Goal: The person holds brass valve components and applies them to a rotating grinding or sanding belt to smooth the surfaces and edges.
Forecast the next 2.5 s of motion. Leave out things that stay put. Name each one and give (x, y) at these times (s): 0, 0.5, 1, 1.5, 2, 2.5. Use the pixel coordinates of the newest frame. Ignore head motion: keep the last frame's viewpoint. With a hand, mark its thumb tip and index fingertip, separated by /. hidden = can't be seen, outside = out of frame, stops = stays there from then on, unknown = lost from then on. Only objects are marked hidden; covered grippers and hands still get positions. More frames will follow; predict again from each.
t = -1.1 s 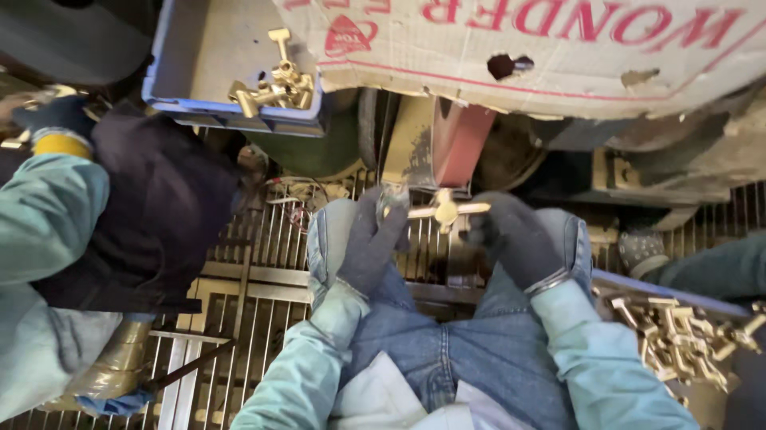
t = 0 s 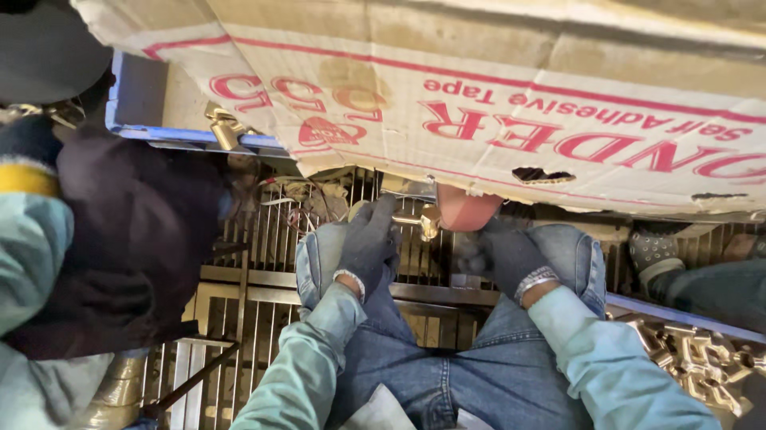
brass valve body: (429, 222) (429, 232) (486, 284) (460, 244) (458, 241) (498, 323)
left hand: (388, 199)/(393, 212) (380, 214)/(386, 213) (460, 315)/(451, 270) (452, 245)/(451, 250) (448, 235)/(443, 246) (432, 289)/(443, 287)
right hand: (469, 257)/(464, 253) (486, 233)/(474, 231) (483, 307)/(474, 293) (465, 243)/(467, 218) (462, 239)/(461, 230) (515, 317)/(488, 295)

